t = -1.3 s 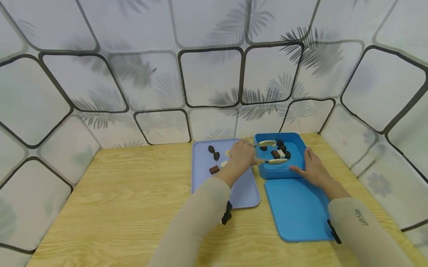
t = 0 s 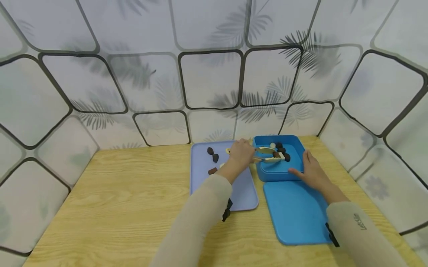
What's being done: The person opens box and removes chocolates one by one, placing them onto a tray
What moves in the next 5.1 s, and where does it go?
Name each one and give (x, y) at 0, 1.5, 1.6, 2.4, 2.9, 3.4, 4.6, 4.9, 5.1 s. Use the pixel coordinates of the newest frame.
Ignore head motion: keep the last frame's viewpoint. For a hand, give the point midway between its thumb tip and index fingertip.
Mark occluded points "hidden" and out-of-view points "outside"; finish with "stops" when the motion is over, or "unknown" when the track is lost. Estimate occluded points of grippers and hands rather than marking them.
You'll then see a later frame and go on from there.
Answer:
cream-tipped tongs: (261, 154) (236, 152) (233, 153) (199, 155) (184, 160) (180, 167) (199, 161) (210, 160) (221, 156)
brown rectangular chocolate: (276, 155) (261, 146) (258, 147) (225, 145) (208, 152) (206, 162) stops
left hand: (251, 159) (228, 157) (225, 158) (192, 161) (174, 168) (172, 173) (192, 166) (203, 164) (211, 162)

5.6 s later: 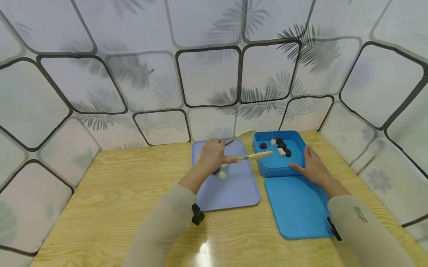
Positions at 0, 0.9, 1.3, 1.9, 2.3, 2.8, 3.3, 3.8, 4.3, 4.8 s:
cream-tipped tongs: (241, 148) (262, 148) (265, 148) (272, 151) (270, 153) (265, 149) (261, 143) (255, 143) (237, 149) (217, 151)
white rectangular chocolate: (282, 151) (282, 151) (282, 151) (282, 151) (281, 153) (283, 149) (284, 141) (281, 139) (262, 143) (240, 144)
left hand: (230, 154) (254, 151) (260, 151) (267, 153) (264, 155) (258, 153) (252, 148) (244, 148) (227, 155) (208, 157)

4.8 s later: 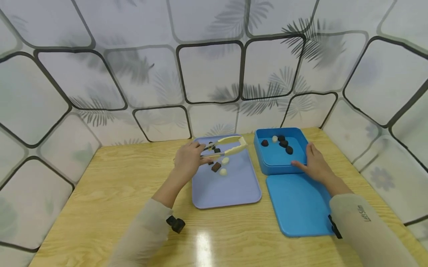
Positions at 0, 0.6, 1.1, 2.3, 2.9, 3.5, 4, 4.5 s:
cream-tipped tongs: (218, 148) (203, 153) (206, 151) (229, 143) (249, 142) (270, 146) (277, 151) (280, 153)
white rectangular chocolate: (242, 142) (226, 147) (226, 150) hidden hidden (229, 152) stops
left hand: (209, 155) (195, 158) (197, 155) (219, 147) (240, 145) (260, 151) (268, 156) (273, 158)

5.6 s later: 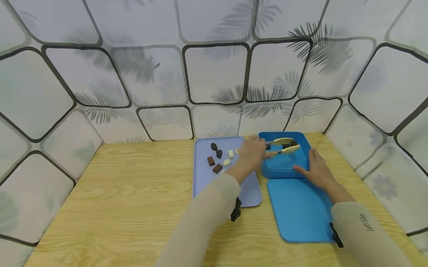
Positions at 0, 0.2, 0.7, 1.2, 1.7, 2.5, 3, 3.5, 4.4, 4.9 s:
cream-tipped tongs: (275, 148) (273, 146) (263, 148) (242, 147) (225, 156) (212, 171) (214, 173) (223, 162) (242, 150) (255, 146)
dark oval chocolate: (294, 144) (292, 142) (284, 143) (265, 141) (249, 152) (233, 171) stops
left hand: (265, 152) (262, 150) (252, 151) (232, 152) (213, 161) (200, 174) (202, 173) (211, 166) (233, 155) (246, 152)

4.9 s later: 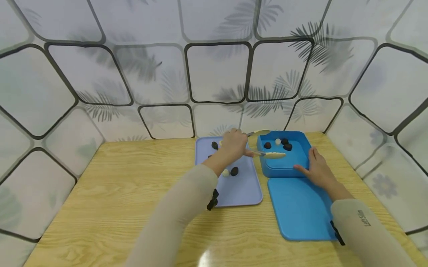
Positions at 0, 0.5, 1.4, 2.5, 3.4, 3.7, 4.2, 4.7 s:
cream-tipped tongs: (256, 145) (261, 143) (269, 144) (266, 147) (263, 150) (266, 151) (267, 152) (262, 148)
round brown chocolate: (267, 145) (267, 145) (272, 148) (276, 147) (276, 153) (276, 153) (276, 152) (278, 147)
left hand: (247, 151) (255, 147) (261, 145) (258, 152) (254, 156) (259, 156) (258, 157) (252, 154)

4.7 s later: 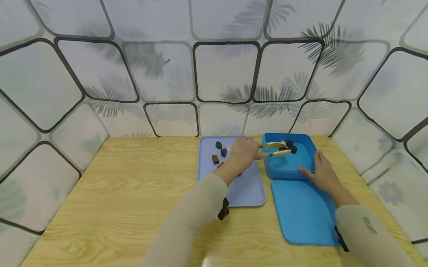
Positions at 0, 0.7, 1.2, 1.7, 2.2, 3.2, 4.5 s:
cream-tipped tongs: (267, 150) (252, 148) (232, 148) (215, 153) (220, 162) (252, 149) (283, 154)
round brown chocolate: (284, 149) (272, 143) (253, 142) (236, 147) (238, 154) (242, 165) (242, 165)
left hand: (257, 156) (241, 153) (220, 154) (204, 160) (209, 166) (240, 152) (277, 158)

